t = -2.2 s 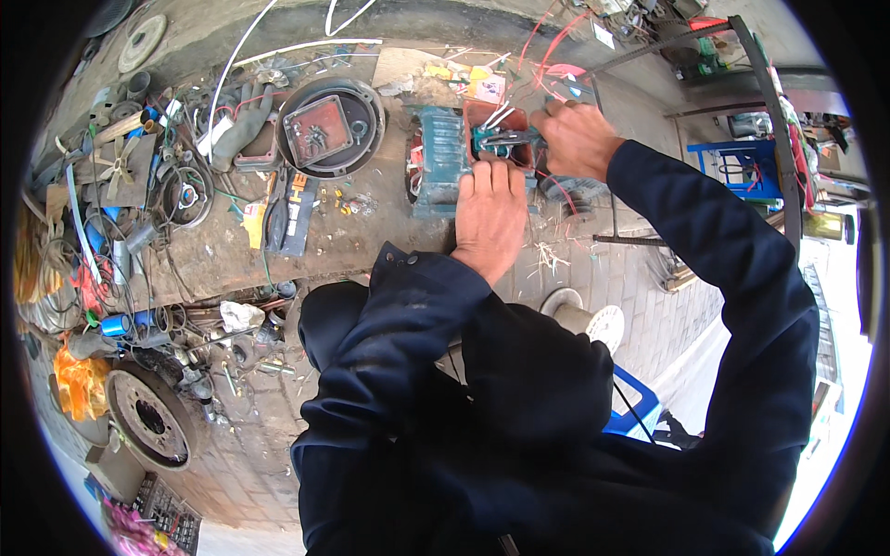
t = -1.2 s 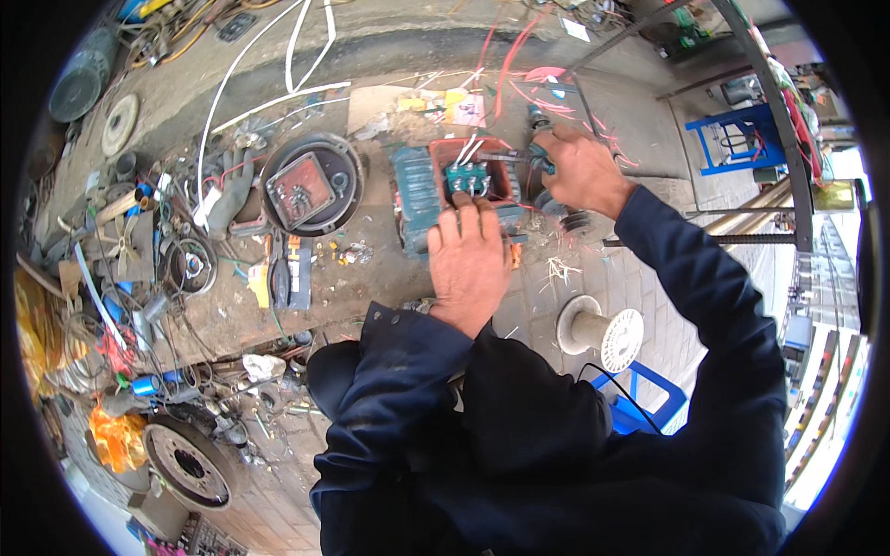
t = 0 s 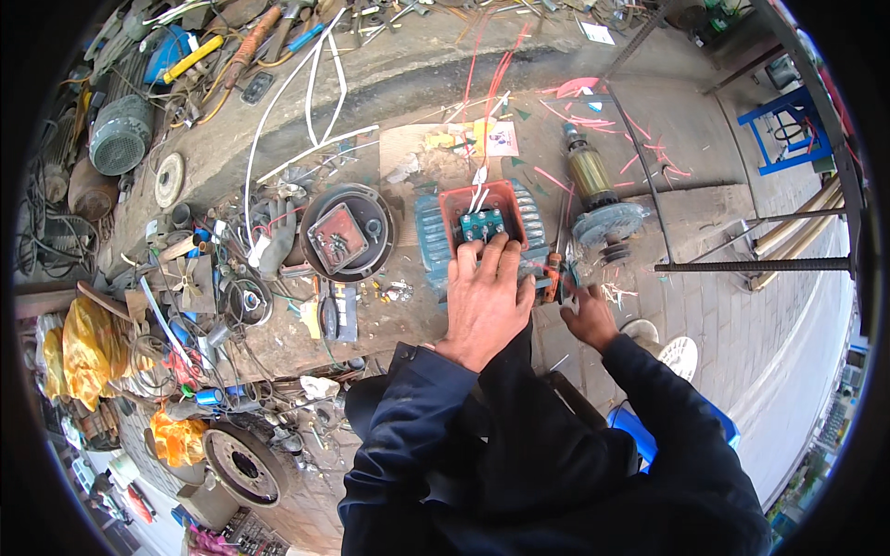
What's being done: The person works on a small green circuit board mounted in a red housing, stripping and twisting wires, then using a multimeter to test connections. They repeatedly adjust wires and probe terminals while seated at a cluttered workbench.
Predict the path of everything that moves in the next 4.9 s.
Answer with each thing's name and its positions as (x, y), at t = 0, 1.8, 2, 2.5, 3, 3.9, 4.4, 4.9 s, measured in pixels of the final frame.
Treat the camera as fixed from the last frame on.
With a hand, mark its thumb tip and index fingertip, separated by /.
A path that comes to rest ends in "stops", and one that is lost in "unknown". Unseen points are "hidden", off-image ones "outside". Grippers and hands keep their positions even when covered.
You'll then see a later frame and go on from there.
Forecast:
red wire with white sleeve: (483, 197) hidden hidden hidden (529, 189) (515, 188) (499, 190) (499, 190)
pair of red wires with white sleeves: (476, 195) hidden hidden hidden (496, 173) (497, 184) (482, 189) (480, 186)
left hand: (525, 280)/(517, 242) (503, 187)/(501, 183) (510, 182)/(505, 179) (501, 200)/(499, 192) (514, 193)/(511, 188) (480, 185)/(476, 179) (448, 166)/(447, 173) (453, 184)/(446, 182)
right hand: (564, 311)/(572, 292) (529, 150)/(529, 144) (525, 165)/(511, 147) (517, 189)/(512, 191) (541, 188)/(541, 187) (539, 182)/(545, 180) (632, 220)/(629, 200) unknown

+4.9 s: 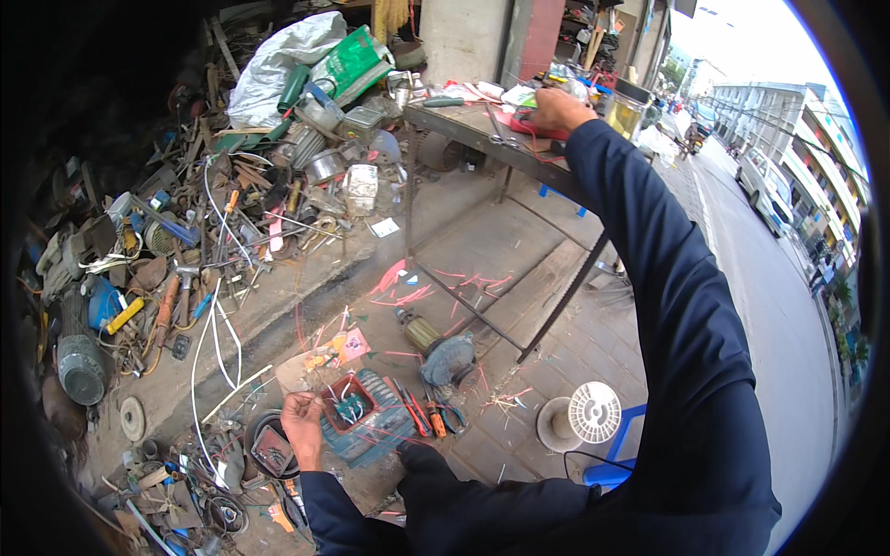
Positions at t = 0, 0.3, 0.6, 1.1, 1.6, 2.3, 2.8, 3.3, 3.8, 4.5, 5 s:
red and gray multimeter: (535, 124) (532, 121) (534, 33) (612, 6) (711, 62) (700, 106) (570, 341) (188, 476) (169, 488) (159, 555) (285, 538)
red test probe: hidden hidden hidden hidden hidden (758, 315) (509, 456) outside outside (375, 477) (491, 309)
left hand: (318, 398)/(312, 399) (315, 402)/(310, 402) (314, 402)/(310, 403) (316, 398)/(311, 399) (309, 402)/(304, 403) (275, 404)/(265, 399) (542, 183)/(489, 269) (67, 399)/(88, 382) unknown
right hand: (537, 118)/(539, 112) (539, 130)/(544, 110) (529, 48)/(554, 17) outside (729, 48)/(719, 48) (821, 119)/(791, 95) (512, 352)/(453, 236) outside/(110, 315) (150, 377)/(152, 444) (310, 410)/(297, 393) (439, 311)/(439, 309)

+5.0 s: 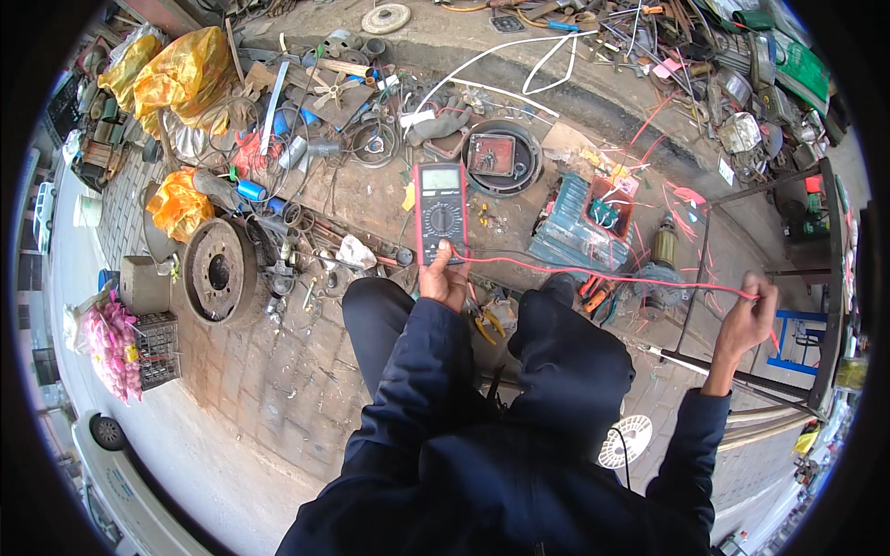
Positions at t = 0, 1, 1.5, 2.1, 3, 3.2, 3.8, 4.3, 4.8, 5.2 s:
red and gray multimeter: (441, 213) (435, 168) (446, 188) (468, 236) (496, 238) (506, 214) stops
red test probe: (765, 320) (497, 184) (502, 198) (651, 162) (664, 196) (649, 193) (577, 191) (596, 179) (568, 179) (581, 210)
black test probe: hidden hidden hidden hidden hidden hidden (580, 223) (623, 192) (681, 209) (634, 236)
left hand: (444, 242)/(441, 236) (438, 215)/(427, 196) (441, 229)/(438, 214) (461, 265)/(459, 260) (496, 275)/(489, 291) (489, 243)/(487, 254) (581, 205)/(584, 217) (603, 190)/(613, 199) (567, 171)/(569, 176) (573, 208)/(579, 201)
right hand: (753, 275)/(748, 273) (437, 199)/(450, 182) (452, 213)/(454, 200) (580, 228)/(597, 218) (585, 247)/(600, 233) (560, 246)/(574, 234) (540, 286)/(537, 271) (624, 198)/(614, 193) (680, 213)/(663, 203) (633, 244)/(626, 231)

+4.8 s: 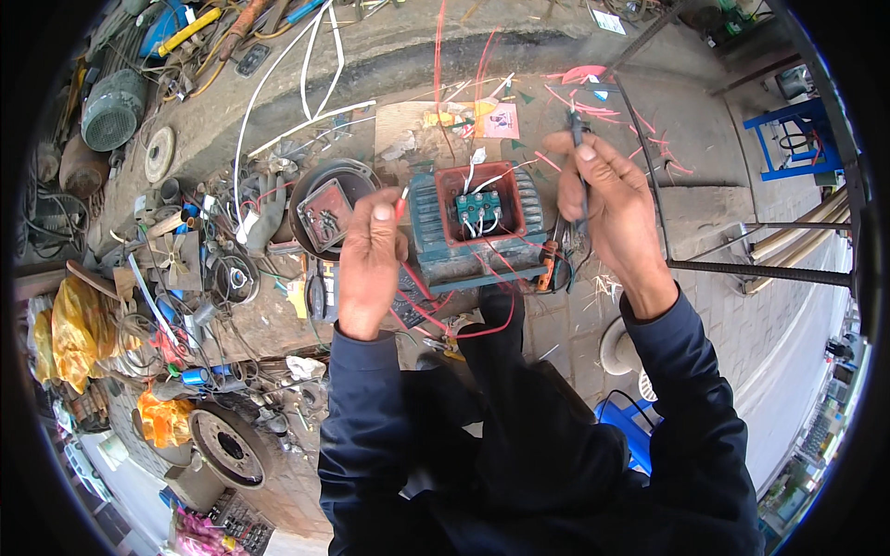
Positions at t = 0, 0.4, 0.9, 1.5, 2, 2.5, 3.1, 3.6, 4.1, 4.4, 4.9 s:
red test probe: (400, 208) (446, 226) (449, 226) hidden hidden hidden hidden hidden hidden hidden hidden
black test probe: (577, 142) (538, 199) (528, 189) (528, 187) (539, 176) (531, 178) (529, 195) (510, 163) (519, 155) (515, 162) (503, 169)
left hand: (389, 205)/(402, 199) (436, 232)/(437, 216) (441, 229)/(449, 216) (445, 230)/(453, 220) (467, 241)/(465, 225) (463, 240)/(463, 224) (463, 240)/(465, 223) (473, 239)/(470, 223) stops
right hand: (579, 151)/(546, 150) (541, 214)/(524, 197) (521, 175)/(507, 177) (520, 176)/(506, 173) (532, 166)/(517, 163) (529, 172)/(516, 167) (527, 188)/(519, 186) (504, 155)/(493, 150) (516, 149)/(503, 142) (510, 161)/(501, 148) (502, 167)/(494, 158)

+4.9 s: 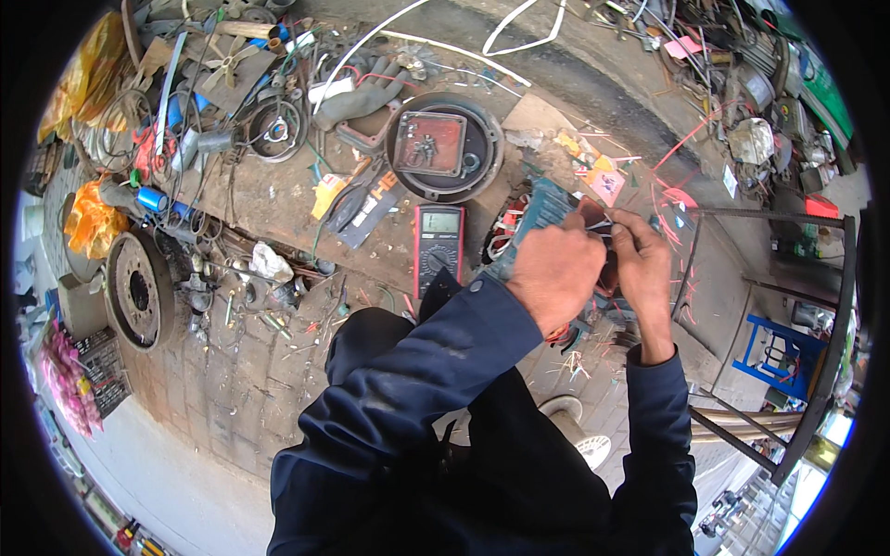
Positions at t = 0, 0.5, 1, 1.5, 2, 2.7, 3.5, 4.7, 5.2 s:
red test probe: hidden hidden hidden hidden hidden (566, 240) (592, 202) (562, 165) (596, 176)
black test probe: (613, 231) (618, 229) (620, 233) (618, 232) (620, 232) (615, 236) (621, 254) (620, 246) (612, 247)
pair of red wires with white sleeves: (599, 224) (602, 224) (601, 225) (600, 226) (600, 226) (600, 226) hidden (570, 209) (593, 215)
left hand: (571, 270)/(576, 253) (578, 267)/(579, 255) (556, 265)/(566, 252) (558, 247)/(565, 246) (560, 264)/(569, 252) (560, 234)/(564, 229) (600, 212)/(598, 203) (580, 180)/(571, 181) (612, 191)/(595, 189)
right hand: (616, 229)/(611, 217) (618, 234)/(612, 216) (613, 236)/(601, 214) (613, 231)/(597, 210) (611, 231)/(599, 214) (608, 233)/(598, 217) (617, 250)/(608, 232) (609, 239)/(611, 227) (603, 237)/(606, 226)

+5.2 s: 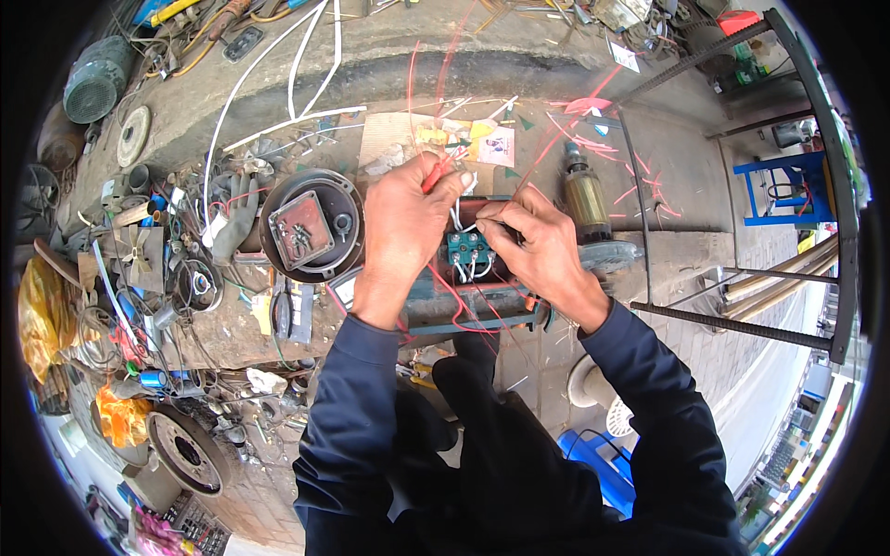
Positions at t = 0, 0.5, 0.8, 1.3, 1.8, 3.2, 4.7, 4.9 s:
red test probe: (437, 172) (440, 169) (446, 180) (383, 179) (459, 202) (438, 201) (438, 212) (441, 217)
black test probe: (501, 228) (497, 226) (490, 219) (446, 200) (470, 210) (511, 175) hidden hidden
pair of red wires with white sleeves: (458, 211) (459, 213) (459, 220) (429, 202) hidden (466, 203) (467, 203) (476, 211)
left hand: (461, 175)/(445, 184) (461, 169)/(463, 175) (473, 184)/(471, 178) (414, 192)/(417, 186) (466, 218)/(456, 211) (464, 218)/(449, 211) (461, 219)/(456, 217) (464, 225)/(455, 223)
right hand: (485, 224)/(482, 210) (484, 223)/(483, 212) (475, 236)/(471, 223) (465, 208)/(467, 199) (477, 186)/(484, 174) (472, 191)/(481, 192) (482, 211)/(490, 203) (485, 213)/(491, 206)

